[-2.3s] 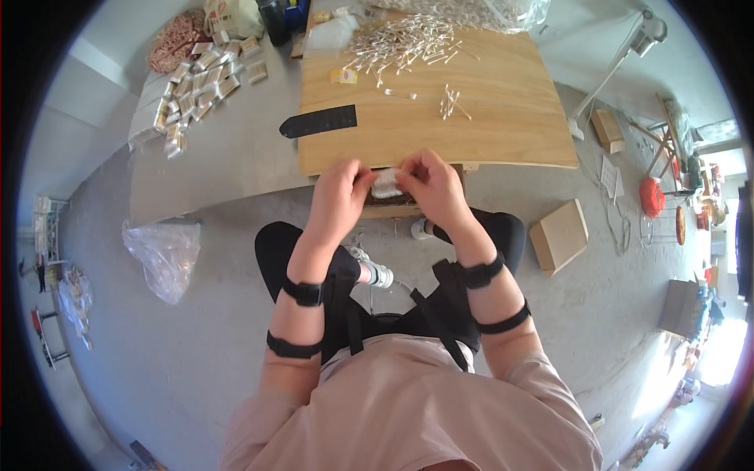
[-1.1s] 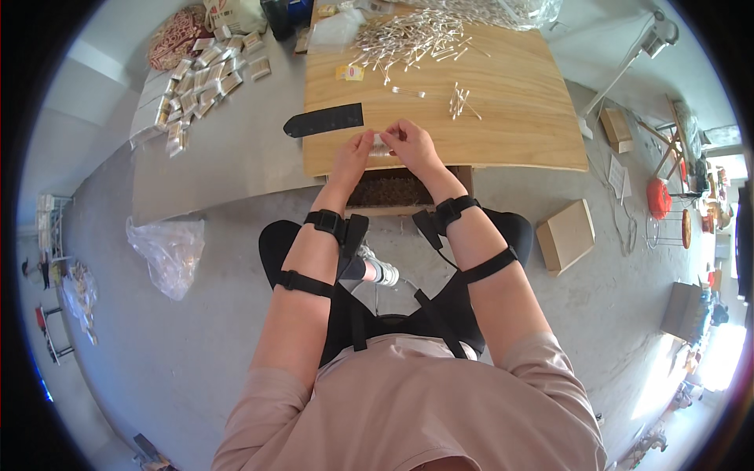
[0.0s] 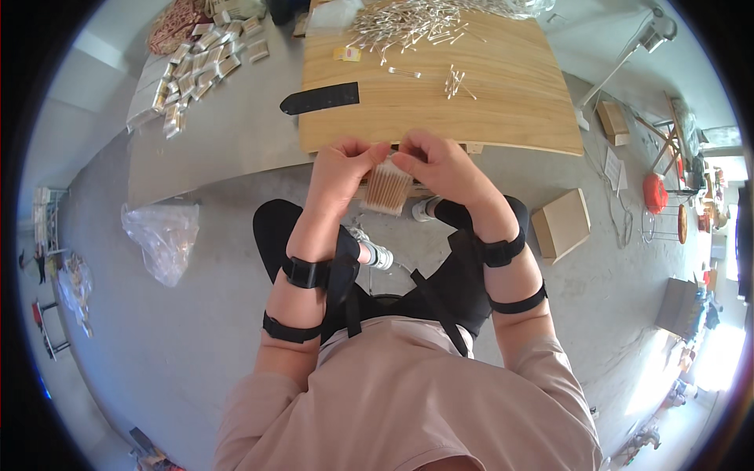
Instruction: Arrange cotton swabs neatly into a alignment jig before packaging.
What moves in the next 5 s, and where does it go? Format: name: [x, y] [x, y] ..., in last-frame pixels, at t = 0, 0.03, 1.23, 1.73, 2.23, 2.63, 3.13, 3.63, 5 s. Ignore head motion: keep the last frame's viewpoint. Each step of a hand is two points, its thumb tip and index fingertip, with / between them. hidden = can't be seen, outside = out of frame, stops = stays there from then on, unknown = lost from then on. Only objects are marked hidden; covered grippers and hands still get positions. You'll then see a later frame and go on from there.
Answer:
small clear bag filled with cotton swabs: [386, 187] [385, 190] [391, 174] [401, 175] [389, 176] [383, 197] [381, 204] [308, 134] hidden
left hand: [386, 142]/[378, 156] [385, 141]/[378, 154] [413, 166]/[393, 124] [421, 176]/[379, 113] [374, 162]/[377, 156] [388, 201]/[387, 186] [372, 204]/[366, 198] [298, 135]/[294, 137] [302, 333]/[309, 331]
right hand: [393, 159]/[408, 161] [393, 159]/[406, 160] [410, 166]/[394, 159] [403, 161]/[389, 170] [419, 161]/[415, 168] [391, 190]/[394, 184] [390, 206]/[402, 198] [408, 228]/[418, 226] [461, 327]/[452, 325]

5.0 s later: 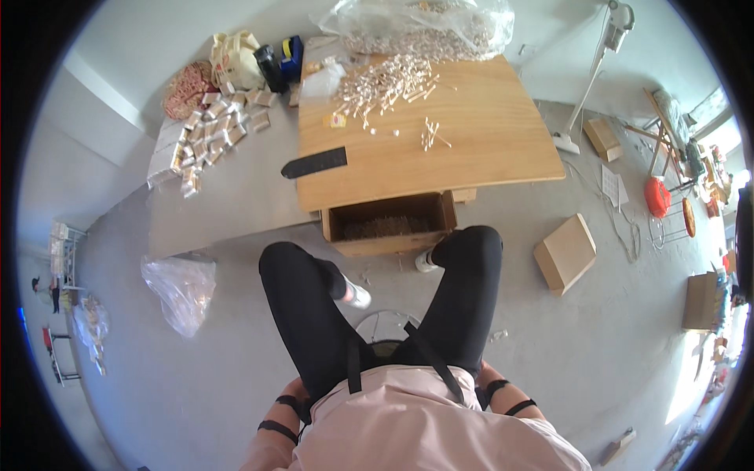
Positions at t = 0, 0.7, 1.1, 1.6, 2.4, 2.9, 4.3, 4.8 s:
pile of loose cotton swabs: [389, 82] [389, 82] [389, 82] [389, 82] [389, 82] [393, 95] [387, 114] [387, 114]
stool with chrome footring: [385, 336] [396, 341] [402, 305] [411, 286] stops
left hand: [313, 380]/[321, 379] [323, 372]/[330, 376] [327, 357]/[334, 359] [284, 320]/[293, 329] [390, 169]/[378, 142] [390, 181]/[377, 154] [390, 179]/[380, 157] unknown
right hand: [474, 371]/[465, 370] [517, 402]/[509, 403] [510, 357]/[503, 357] [515, 288]/[509, 289] [476, 115]/[478, 111] [450, 73]/[456, 71] [438, 64]/[438, 61] [422, 85]/[422, 79]

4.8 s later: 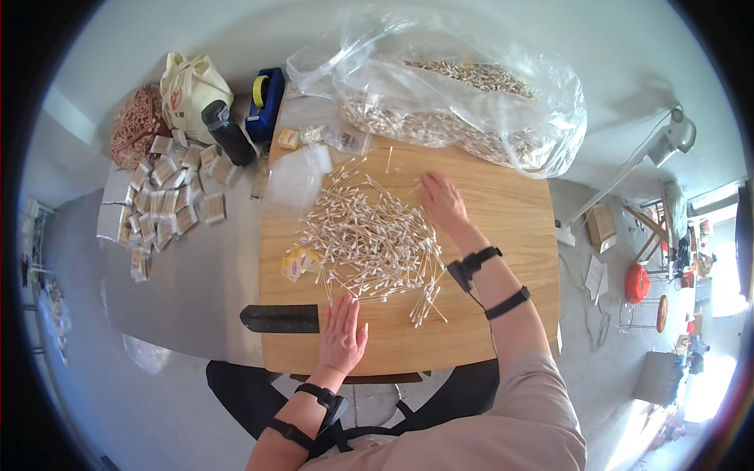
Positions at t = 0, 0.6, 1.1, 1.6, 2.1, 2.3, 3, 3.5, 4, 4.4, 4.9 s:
pile of loose cotton swabs: [375, 241] [375, 241] [375, 241] [375, 241] [369, 236] [370, 236] [401, 235] [417, 229] [421, 235] [419, 241] [419, 241]
right hand: [428, 185]/[429, 172] [419, 152]/[422, 140] [415, 151]/[412, 144] [428, 126]/[426, 123] [371, 187]/[368, 174] [345, 187]/[343, 170] [332, 245]/[322, 228] [349, 240]/[343, 228] [373, 264]/[368, 256] [404, 331]/[402, 324] [406, 315]/[405, 307]

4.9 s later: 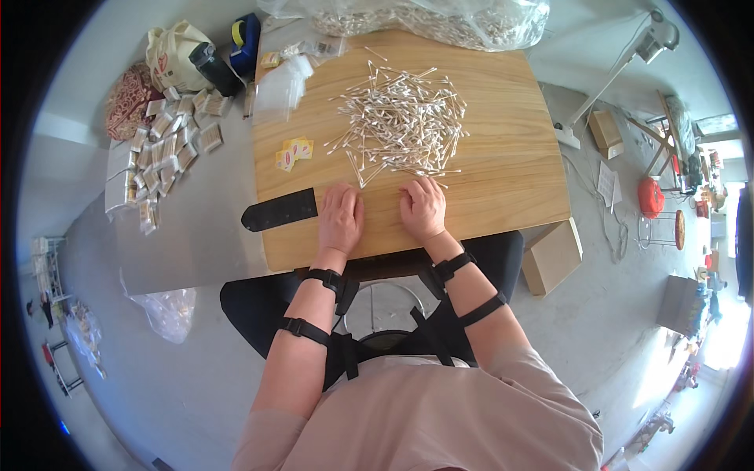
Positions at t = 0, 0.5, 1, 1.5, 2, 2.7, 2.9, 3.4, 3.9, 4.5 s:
small empty clear plastic bag: hidden hidden [279, 116] [308, 217] [359, 279] [359, 279] [363, 277] [375, 281] [360, 290] [214, 248]
left hand: [361, 203]/[358, 185] [325, 161]/[324, 149] [287, 134]/[278, 119] [300, 213]/[299, 210] [357, 273]/[351, 274] [361, 272]/[362, 280] [369, 276]/[366, 279] [373, 281]/[366, 285] [368, 282]/[357, 257] [244, 243]/[232, 225]
right hand: [404, 196]/[402, 187] [398, 192]/[400, 192] [396, 197]/[399, 198] [396, 192]/[397, 190] [375, 280]/[370, 273] [373, 287]/[368, 274] [377, 285]/[371, 269] [383, 282]/[375, 278] [361, 285]/[354, 276] [395, 203]/[389, 196]

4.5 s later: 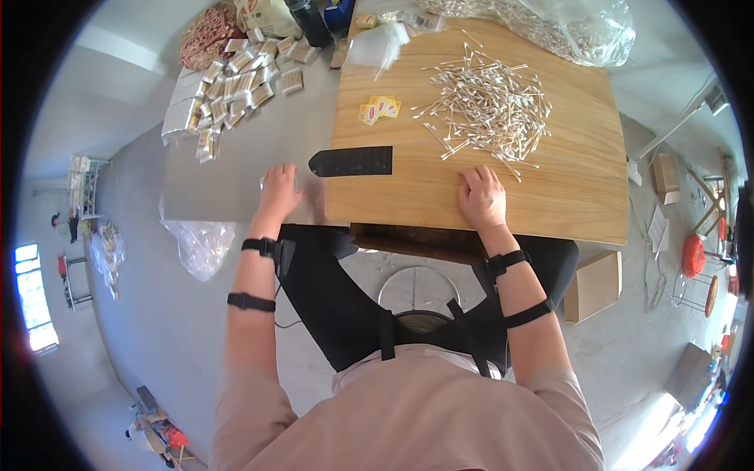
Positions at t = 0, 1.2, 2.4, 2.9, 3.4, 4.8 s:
small empty clear plastic bag: [271, 185] [334, 160] stops
left hand: [302, 189]/[295, 168] [333, 178]/[345, 142] [425, 166]/[423, 163] [420, 165]/[420, 163] [420, 169]/[420, 158] [436, 178]/[437, 166]
right hand: [468, 184]/[464, 176] [462, 183]/[462, 177] [452, 184]/[454, 181] [462, 188]/[464, 183] [490, 168]/[487, 161] [522, 191]/[522, 180]

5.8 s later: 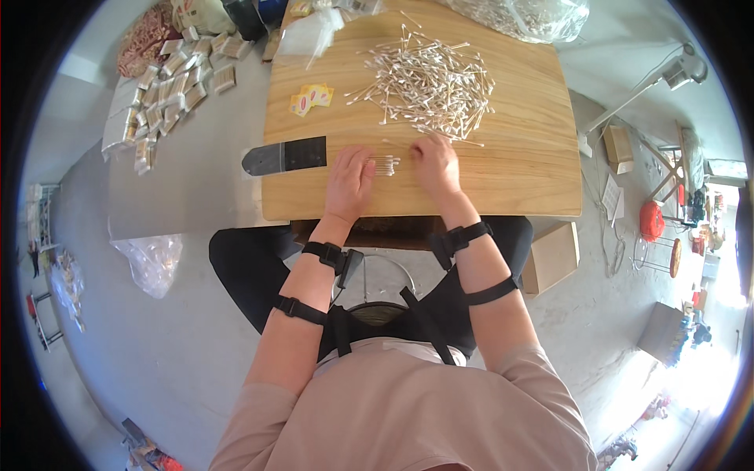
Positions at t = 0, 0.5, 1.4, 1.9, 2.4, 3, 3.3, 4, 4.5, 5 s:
small row of cotton swabs: [383, 165] [381, 167] [380, 163] [378, 164] [378, 163] [378, 162] [377, 163] [373, 164] [365, 166] [366, 167]
left hand: [373, 165]/[371, 149] [376, 164]/[374, 156] [366, 157]/[362, 139] [360, 156]/[360, 142] [360, 157]/[355, 135] [384, 177]/[379, 148] [366, 154]/[357, 126] [336, 138]/[340, 118] [326, 139]/[336, 118] [329, 139]/[338, 121]
right hand: [414, 151]/[414, 148] [437, 143]/[438, 139] [397, 144]/[397, 142] [444, 147]/[445, 145] [400, 147]/[398, 144] [420, 163]/[417, 158] [408, 159]/[410, 147] [402, 140]/[394, 131] [388, 142]/[382, 132] [402, 140]/[389, 132]

